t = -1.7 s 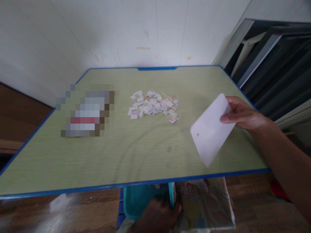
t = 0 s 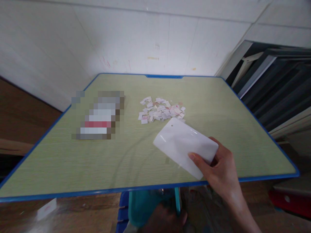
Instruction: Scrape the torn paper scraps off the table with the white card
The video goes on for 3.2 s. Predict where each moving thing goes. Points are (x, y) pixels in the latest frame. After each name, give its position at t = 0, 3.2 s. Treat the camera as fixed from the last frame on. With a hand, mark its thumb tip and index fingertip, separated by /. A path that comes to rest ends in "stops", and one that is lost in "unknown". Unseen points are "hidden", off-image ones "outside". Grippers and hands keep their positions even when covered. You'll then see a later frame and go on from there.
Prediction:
white plastic card: (185, 146) (141, 177)
left hand: (179, 216)/(182, 215) (185, 221)/(185, 215)
right hand: (192, 154)/(198, 152) (156, 186)/(163, 178)

